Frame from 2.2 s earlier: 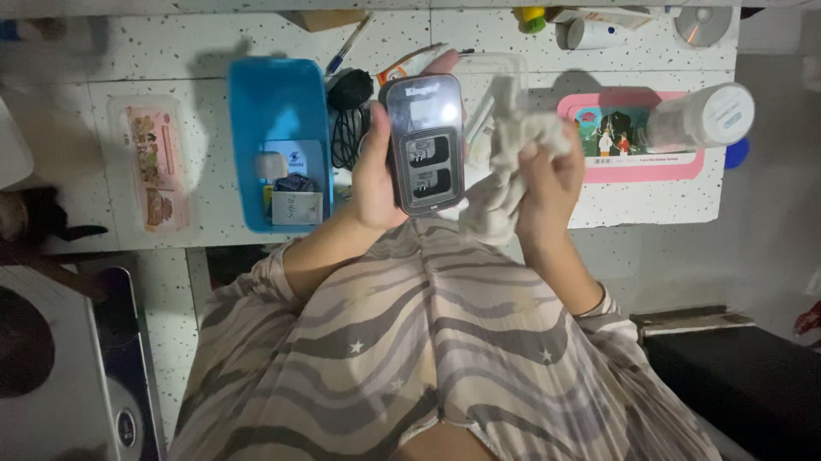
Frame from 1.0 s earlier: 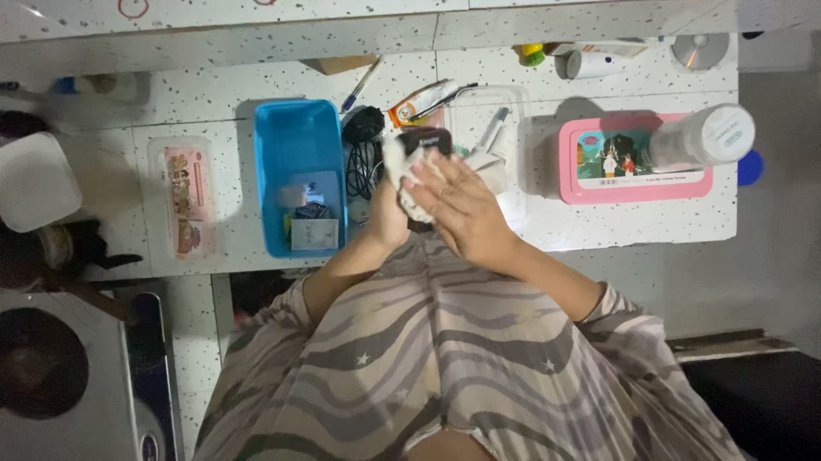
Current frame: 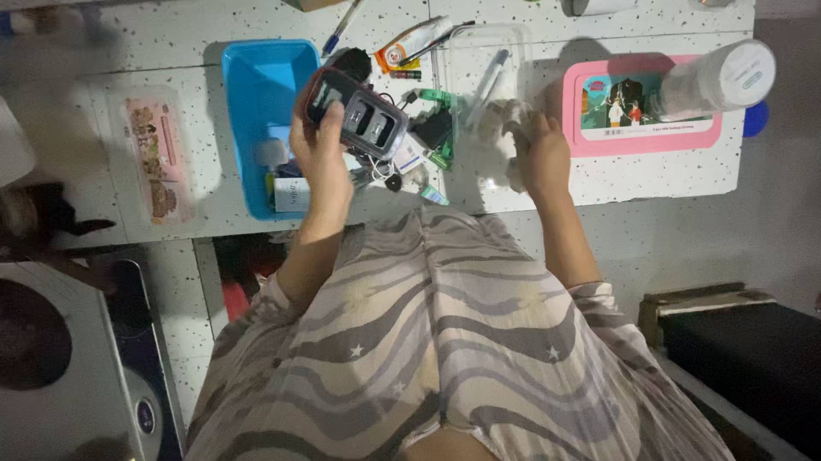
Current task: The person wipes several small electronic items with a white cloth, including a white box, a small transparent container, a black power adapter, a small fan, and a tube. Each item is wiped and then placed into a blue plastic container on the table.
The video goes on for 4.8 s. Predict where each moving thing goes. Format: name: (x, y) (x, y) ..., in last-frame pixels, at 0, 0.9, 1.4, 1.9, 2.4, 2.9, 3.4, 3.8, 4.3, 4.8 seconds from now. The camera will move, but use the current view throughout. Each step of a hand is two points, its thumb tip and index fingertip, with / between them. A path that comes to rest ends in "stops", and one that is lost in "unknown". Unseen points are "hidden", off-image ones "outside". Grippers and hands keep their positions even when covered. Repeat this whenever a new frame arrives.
black battery charger: (355, 113) (422, 146) (422, 136) (406, 98) (377, 51) (371, 40) (281, 75) stops
white cloth: (511, 141) (594, 132) (594, 132) (594, 132) (594, 132) (594, 132) (594, 132) (594, 132) (594, 132) (514, 120)
small silver and black fan: (349, 65) (349, 65) (349, 65) (349, 65) (349, 65) (349, 65) (443, 14) (461, 0) (415, 83) (355, 94)
left hand: (339, 102)/(322, 72) (315, 144)/(333, 133) (355, 136)/(364, 121) (389, 130)/(373, 98) (380, 110)/(377, 94) (389, 108)/(375, 65) (406, 116)/(391, 70) (407, 117)/(399, 78) (394, 99)/(430, 113) (339, 87)/(395, 83)
right hand: (517, 133)/(530, 116) (459, 155)/(444, 133) (435, 163)/(454, 117) (431, 119)/(422, 80) (394, 73)/(390, 46) (386, 74)/(386, 44) (449, 51)/(453, 30) (478, 45)/(484, 32) (440, 111)/(446, 88) (510, 133)/(531, 108)

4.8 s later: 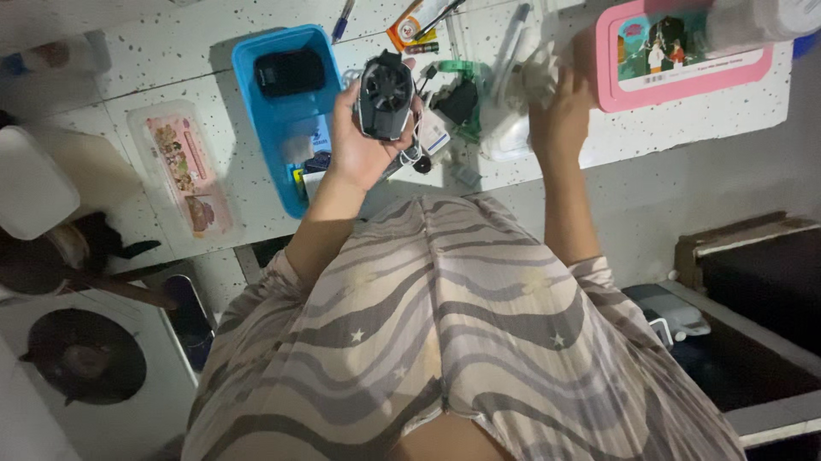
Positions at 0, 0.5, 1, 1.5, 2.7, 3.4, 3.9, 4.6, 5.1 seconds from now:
white cloth: (539, 83) (516, 123) (448, 153) (459, 111) (442, 144) (477, 111) (502, 109) (489, 124) (473, 108)
small silver and black fan: (385, 96) (421, 114) (430, 113) (451, 112) (436, 104) (455, 118) (460, 122) (457, 136) (455, 132)
left hand: (352, 79)/(410, 64) (389, 106)/(437, 86) (387, 103)/(431, 72) (412, 109)/(449, 94) (391, 106)/(443, 91) (408, 110)/(443, 85) (428, 122)/(454, 82) (486, 161)/(462, 101) (483, 152)/(449, 96)
right hand: (536, 98)/(558, 68) (521, 105)/(525, 88) (438, 157)/(432, 127) (463, 116)/(454, 96) (452, 154)/(431, 151) (474, 120)/(486, 113) (506, 96)/(511, 88) (499, 128)/(492, 112) (487, 136)/(472, 103)

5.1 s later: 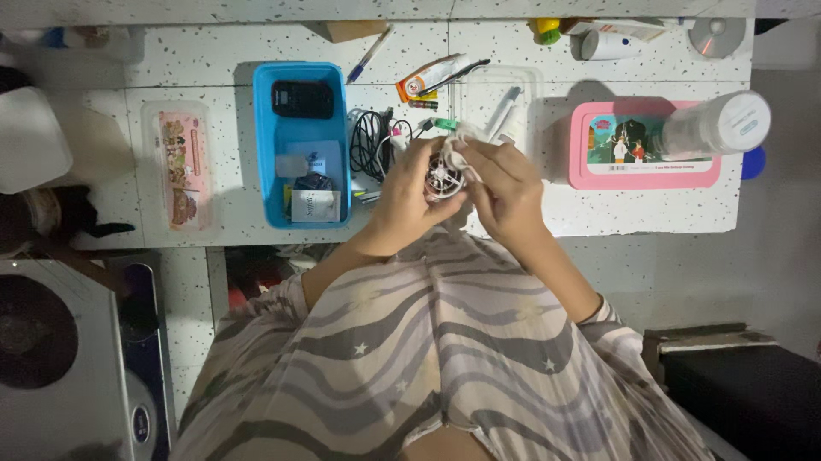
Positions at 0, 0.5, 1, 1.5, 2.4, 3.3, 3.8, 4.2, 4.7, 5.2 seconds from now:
white cloth: (462, 154) (501, 174) (478, 143) (460, 153) (461, 143) (455, 149) (454, 157) (462, 206) (495, 147) (442, 179)
small silver and black fan: (444, 174) (435, 154) (447, 150) (435, 150) (451, 178) (433, 156) (424, 154) (451, 171) (462, 155) (442, 128)
left hand: (465, 192)/(443, 139) (471, 188)/(432, 126) (428, 152)/(439, 100) (411, 137)/(429, 91) (443, 155)/(447, 98) (458, 160)/(425, 97) (422, 162)/(408, 119) (471, 193)/(459, 166) (446, 147)/(458, 127) (403, 137)/(426, 151)
right hand: (470, 179)/(461, 148) (532, 141)/(542, 127) (475, 172)/(468, 144) (464, 177)/(456, 161) (470, 163)/(460, 144) (454, 149)/(456, 130) (455, 162)/(449, 152) (477, 151)/(460, 131) (480, 151)/(502, 121) (442, 185)/(434, 162)

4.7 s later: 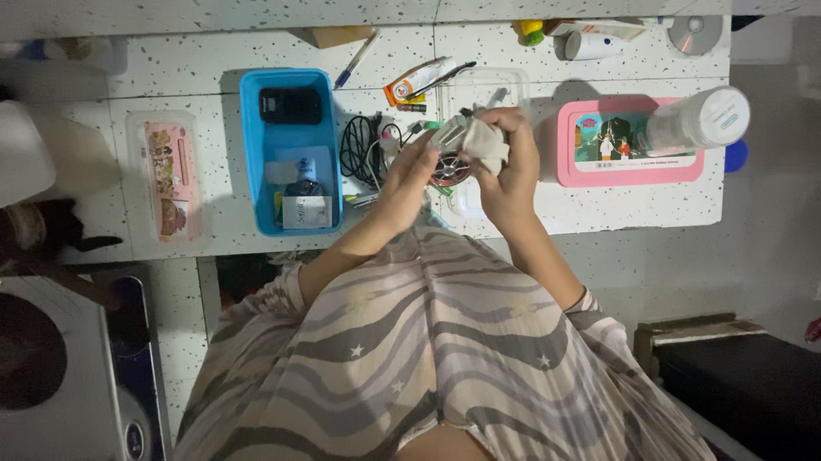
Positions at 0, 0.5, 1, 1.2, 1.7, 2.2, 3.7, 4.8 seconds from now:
white cloth: (482, 145) (430, 178) (500, 120) (475, 125) (465, 138) (472, 134) (462, 193) (445, 179)
small silver and black fan: (450, 154) (429, 127) (442, 152) (420, 134) (421, 140) (432, 165) (397, 145) (423, 166)
left hand: (434, 146)/(445, 126) (390, 137)/(414, 151) (412, 142)/(437, 146) (382, 129)/(406, 128) (390, 138)/(419, 132) (430, 137)/(415, 164) (369, 140)/(401, 81) (407, 157)/(430, 112)
right hand: (468, 149)/(488, 119) (431, 184)/(422, 161) (502, 139)/(495, 125) (461, 180)/(454, 162) (460, 179)/(458, 151) (462, 157)/(475, 135) (554, 124)/(474, 137) (448, 160)/(438, 143)

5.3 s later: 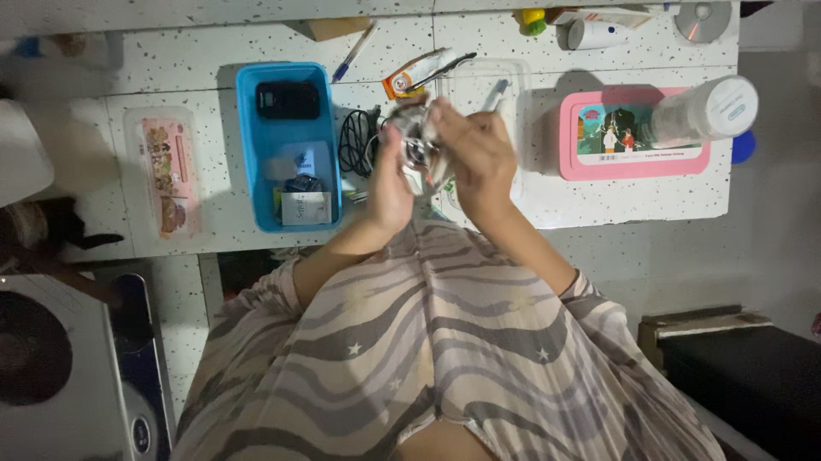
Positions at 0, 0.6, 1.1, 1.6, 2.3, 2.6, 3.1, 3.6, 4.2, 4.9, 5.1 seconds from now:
white cloth: (436, 147) (445, 146) (442, 137) (430, 136) (403, 146) (502, 144) (531, 112) stops
small silver and black fan: (418, 147) (437, 154) (428, 153) (406, 142) (380, 130) (402, 135) (412, 136) (417, 149) (374, 128) (343, 95) (343, 57)
left hand: (388, 130)/(421, 106) (414, 133)/(442, 100) (407, 142)/(462, 132) (388, 161)/(446, 147) (369, 125)/(368, 90) (394, 122)/(388, 89) (415, 140)/(400, 112) (391, 154)/(394, 128) (375, 169)/(367, 120) (348, 140)/(348, 101) (340, 106)/(341, 67)
right hand: (446, 142)/(435, 114) (453, 142)/(455, 125) (444, 160)/(437, 156) (411, 191)/(408, 165) (421, 181)/(408, 141) (522, 147)/(514, 128) (473, 147)/(469, 124) (454, 156)/(447, 152) (422, 171)/(424, 144) (390, 140)/(389, 108) (383, 109)/(383, 73)

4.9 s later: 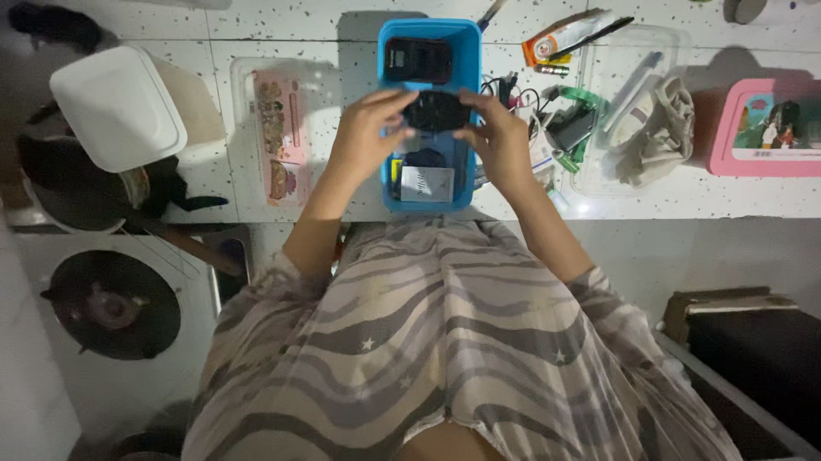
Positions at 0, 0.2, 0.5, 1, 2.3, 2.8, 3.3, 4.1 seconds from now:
white cloth: (657, 133) (657, 133) (657, 133) (657, 133) (657, 133) (657, 133) (657, 133) (632, 163)
small silver and black fan: (436, 111) (437, 61) (436, 31) (440, 25) (417, 111) stops
white and orange tube: (566, 37) (566, 37) (566, 37) (566, 37) hidden hidden (520, 56) (529, 147)
left hand: (416, 132)/(421, 90) (410, 92)/(416, 50) (404, 68)/(413, 42) (406, 60)/(413, 32) (498, 212)/(485, 155) (524, 173)/(509, 119) (523, 145)/(507, 92) (521, 175)/(515, 164)
right hand: (460, 134)/(464, 99) (455, 96)/(461, 58) (453, 79)/(457, 39) (448, 67)/(446, 28) (523, 198)/(561, 157) (545, 133)/(560, 97) (570, 37)/(565, 6) (605, 147)/(637, 114)

